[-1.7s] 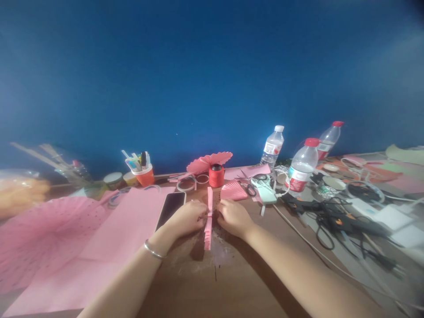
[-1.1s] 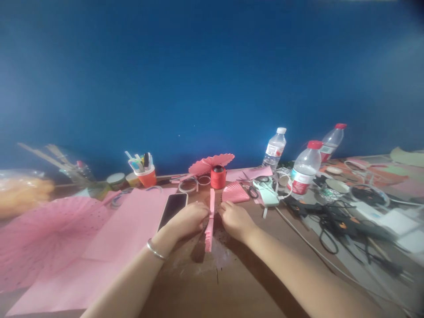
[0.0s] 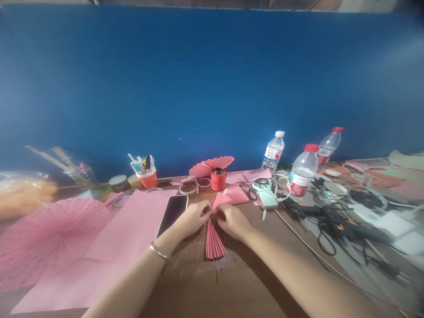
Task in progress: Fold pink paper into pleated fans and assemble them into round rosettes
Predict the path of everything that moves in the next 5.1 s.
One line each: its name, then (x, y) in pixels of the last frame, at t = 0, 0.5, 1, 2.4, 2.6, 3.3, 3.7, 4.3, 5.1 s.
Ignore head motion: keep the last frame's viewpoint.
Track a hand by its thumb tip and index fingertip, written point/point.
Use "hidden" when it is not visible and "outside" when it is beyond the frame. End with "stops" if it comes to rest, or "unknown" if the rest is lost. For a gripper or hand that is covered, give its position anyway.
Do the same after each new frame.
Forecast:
pink pleated paper strip tied in the middle: (211, 217) (212, 219) (215, 210) (216, 201) (216, 200) (215, 200) (214, 203) (211, 207) (209, 203)
left hand: (210, 212)/(210, 215) (209, 220)/(202, 223) (215, 213)/(212, 208) (214, 205)/(217, 199) (211, 205)/(214, 199) (211, 203)/(215, 199) (218, 205)/(217, 201) (214, 206)/(214, 205) (210, 206)/(212, 205)
right hand: (217, 216)/(216, 218) (217, 218)/(214, 219) (218, 207)/(216, 211) (216, 203)/(216, 207) (220, 202)/(217, 204) (220, 200)/(215, 205) (216, 206)/(214, 208) (214, 204)/(215, 210) (215, 203)/(211, 208)

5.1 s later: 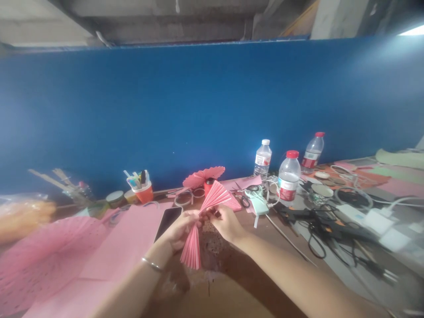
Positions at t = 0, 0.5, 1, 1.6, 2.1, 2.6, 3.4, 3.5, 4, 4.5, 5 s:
pink pleated paper strip tied in the middle: (200, 214) (195, 210) (186, 202) (180, 196) (170, 193) (172, 194) (177, 195) (177, 195) (178, 195) stops
black-handled scissors: (243, 201) (243, 201) (241, 201) (210, 203) (182, 228) (181, 228) (188, 227) (188, 227) (193, 221) (193, 223) (193, 224)
left hand: (200, 217)/(204, 216) (196, 212)/(199, 210) (187, 204)/(190, 202) (181, 201)/(180, 193) (171, 199)/(173, 191) (171, 199)/(176, 192) (175, 198)/(180, 195) (175, 197)/(181, 194) (177, 198)/(184, 192) (179, 197)/(185, 192) (181, 196)/(184, 191)
right hand: (206, 214)/(202, 219) (247, 195)/(245, 193) (247, 196)/(248, 193) (216, 202)/(221, 207) (216, 230)/(222, 237) (199, 233)/(212, 243) (196, 233)/(203, 234) (198, 231)/(206, 232) (207, 222)/(212, 227) (204, 226)/(213, 231) (201, 230)/(212, 232)

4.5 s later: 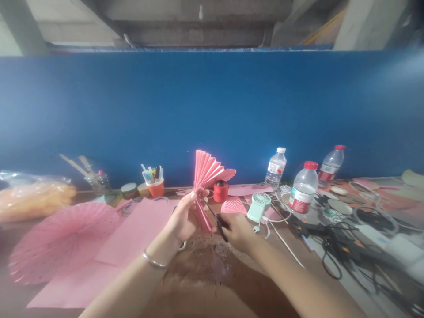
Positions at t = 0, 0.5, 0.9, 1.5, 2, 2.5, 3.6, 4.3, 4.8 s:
pink pleated paper strip tied in the middle: (196, 192) (197, 191) (197, 191) (196, 194) (193, 193) (194, 195) (200, 213) (206, 223) (210, 244)
black-handled scissors: (217, 219) (219, 220) (218, 219) (218, 220) (218, 220) (218, 225) (214, 230) (214, 234) (221, 249)
left hand: (195, 194)/(201, 190) (197, 193)/(200, 189) (197, 194)/(197, 191) (196, 198)/(196, 194) (192, 195)/(193, 194) (197, 202)/(196, 195) (207, 221)/(206, 212) (210, 236)/(210, 223) (214, 259)/(224, 245)
right hand: (215, 226)/(224, 232) (212, 229)/(223, 233) (213, 228)/(221, 234) (214, 228)/(224, 237) (215, 228)/(219, 233) (225, 236)/(226, 244) (218, 242)/(223, 249) (222, 251)/(222, 252) (226, 278)/(221, 265)

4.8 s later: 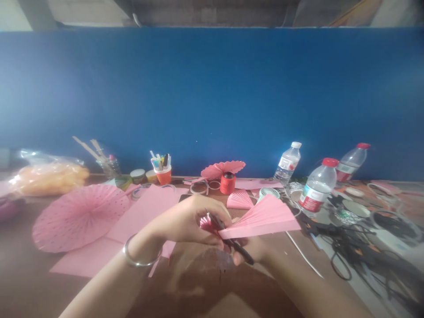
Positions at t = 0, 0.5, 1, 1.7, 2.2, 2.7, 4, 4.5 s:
pink pleated paper strip tied in the middle: (220, 233) (220, 199) (221, 188) (221, 188) (222, 189) (222, 188) (209, 184) (224, 198)
black-handled scissors: (229, 238) (226, 219) (227, 208) (227, 206) (228, 207) (227, 207) (234, 200) hidden
left hand: (224, 248)/(235, 235) (221, 205)/(217, 172) (220, 192)/(220, 189) (222, 190)/(222, 188) (221, 191)/(222, 188) (220, 190)/(219, 187) (209, 186)/(211, 184) (226, 199)/(226, 197)
right hand: (234, 267)/(227, 253) (230, 227)/(229, 239) (223, 211)/(228, 229) (224, 212)/(229, 229) (226, 211)/(225, 229) (224, 211)/(231, 229) (235, 209)/(240, 206) (226, 201)/(223, 200)

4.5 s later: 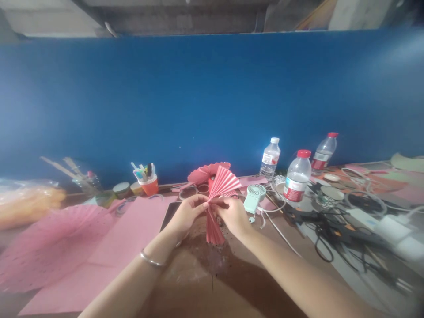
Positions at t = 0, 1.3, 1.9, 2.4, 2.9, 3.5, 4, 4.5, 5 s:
pink pleated paper strip tied in the middle: (209, 202) (211, 206) (209, 206) (214, 206) (212, 207) (212, 207) (212, 207) (212, 208) (213, 211)
left hand: (210, 203)/(211, 201) (211, 204)/(213, 202) (209, 203)/(212, 202) (214, 206)/(212, 209) (213, 210)/(209, 215) (212, 207)/(214, 214) (212, 208)/(214, 215) (210, 212)/(210, 219) (208, 214)/(208, 219)
right hand: (211, 205)/(209, 204) (218, 213)/(211, 210) (215, 210)/(209, 205) (216, 207)/(218, 208) (212, 210)/(214, 214) (213, 211)/(212, 221) (213, 211)/(214, 222) (210, 216)/(210, 210) (222, 207)/(224, 203)

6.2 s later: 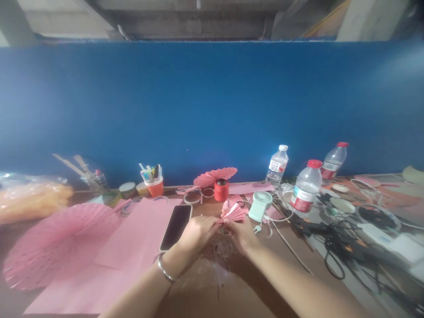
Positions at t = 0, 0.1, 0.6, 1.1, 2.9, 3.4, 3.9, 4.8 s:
pink pleated paper strip tied in the middle: (223, 220) (224, 218) (221, 220) (219, 225) (223, 241) stops
white tape roll: (193, 196) (193, 196) (193, 196) (193, 196) (193, 196) (193, 196) (195, 195) (215, 218)
left hand: (219, 224)/(221, 225) (220, 224)/(222, 225) (218, 227)/(216, 226) (213, 230)/(209, 240) (216, 255)/(214, 261) (210, 234)/(210, 239) (196, 198)/(196, 197) (203, 211)/(207, 212)
right hand: (225, 220)/(225, 213) (227, 218)/(227, 212) (229, 217)/(230, 213) (224, 226)/(222, 215) (235, 226)/(237, 208) (226, 234)/(221, 239) (226, 230)/(220, 231) (226, 226)/(226, 213)

